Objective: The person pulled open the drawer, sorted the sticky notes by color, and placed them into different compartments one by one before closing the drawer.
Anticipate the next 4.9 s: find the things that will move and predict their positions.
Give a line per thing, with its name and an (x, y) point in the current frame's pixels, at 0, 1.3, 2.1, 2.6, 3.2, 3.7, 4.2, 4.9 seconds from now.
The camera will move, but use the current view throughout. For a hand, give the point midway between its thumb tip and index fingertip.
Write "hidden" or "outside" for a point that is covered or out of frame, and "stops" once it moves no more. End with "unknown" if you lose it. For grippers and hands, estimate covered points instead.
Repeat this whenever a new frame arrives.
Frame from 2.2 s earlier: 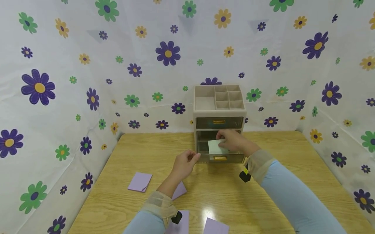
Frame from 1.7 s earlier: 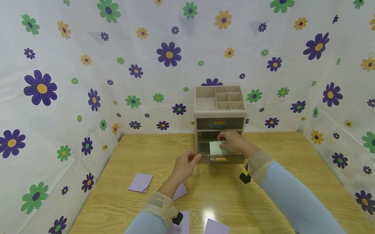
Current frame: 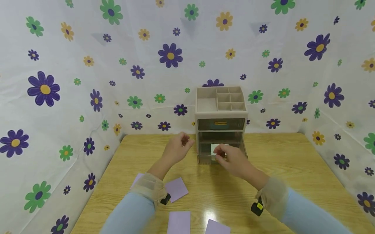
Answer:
translucent drawer with gold handle: (221, 155) (221, 155) (223, 154) (223, 153) (222, 146) (221, 140) (221, 136) (221, 136)
left hand: (186, 139) (204, 114) (200, 116) stops
right hand: (208, 152) (209, 160) (212, 158) (212, 156) (211, 149) (211, 142) (210, 137) (210, 136)

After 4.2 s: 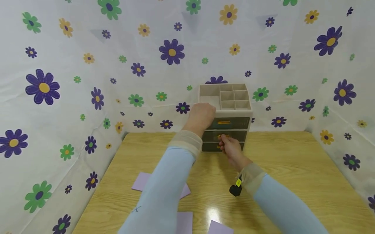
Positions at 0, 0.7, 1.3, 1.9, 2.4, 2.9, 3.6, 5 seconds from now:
translucent drawer with gold handle: (219, 147) (219, 147) (223, 146) (222, 147) (223, 148) (223, 151) (224, 159) (224, 162)
right hand: (212, 136) (212, 135) (212, 146) (214, 147) (215, 148) (215, 153) (216, 163) (217, 168)

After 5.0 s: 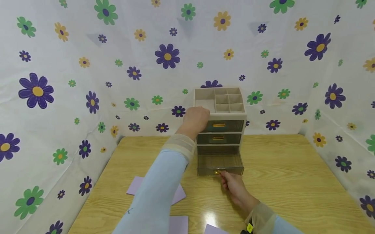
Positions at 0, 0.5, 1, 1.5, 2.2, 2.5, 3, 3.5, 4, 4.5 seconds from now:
purple sticky note pad: (215, 231) (215, 231) (215, 231) (215, 231) hidden hidden hidden (215, 227) (211, 208) (213, 171)
left hand: (197, 118) (202, 115) (207, 141) (202, 198) (207, 223) (206, 225) (208, 223) (208, 222) (204, 193) (204, 162)
right hand: (213, 171) (213, 174) (225, 178) (238, 166) (234, 162) (232, 164) stops

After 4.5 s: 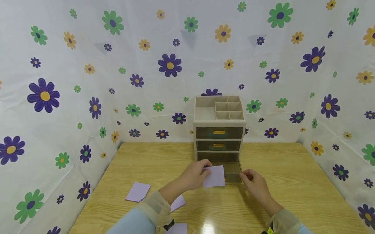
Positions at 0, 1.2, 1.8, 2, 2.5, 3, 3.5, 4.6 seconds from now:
purple sticky note pad: (214, 176) (220, 163) (220, 167) stops
left hand: (204, 167) (211, 152) (211, 157) (211, 158) (208, 160) (207, 161) (208, 160) (169, 198)

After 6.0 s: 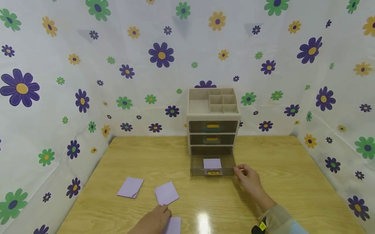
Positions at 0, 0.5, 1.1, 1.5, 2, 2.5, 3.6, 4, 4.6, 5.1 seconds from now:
purple sticky note pad: (173, 226) (175, 225) (173, 220) (179, 201) (191, 181) (199, 169) (211, 158) (213, 160) (215, 162) (215, 163)
left hand: (168, 220) (171, 218) (169, 204) (176, 188) (187, 169) (193, 158) (204, 148) (207, 150) (207, 155) (206, 157)

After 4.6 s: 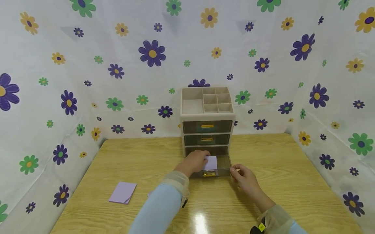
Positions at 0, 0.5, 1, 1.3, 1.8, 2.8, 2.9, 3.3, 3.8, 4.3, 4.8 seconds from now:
purple sticky note pad: (158, 207) (158, 207) (158, 207) (158, 207) (158, 207) (158, 207) (158, 207) (163, 214) (163, 213) stops
left hand: (202, 155) (201, 158) (201, 159) (200, 159) (199, 158) (164, 170) (162, 175) (158, 193) stops

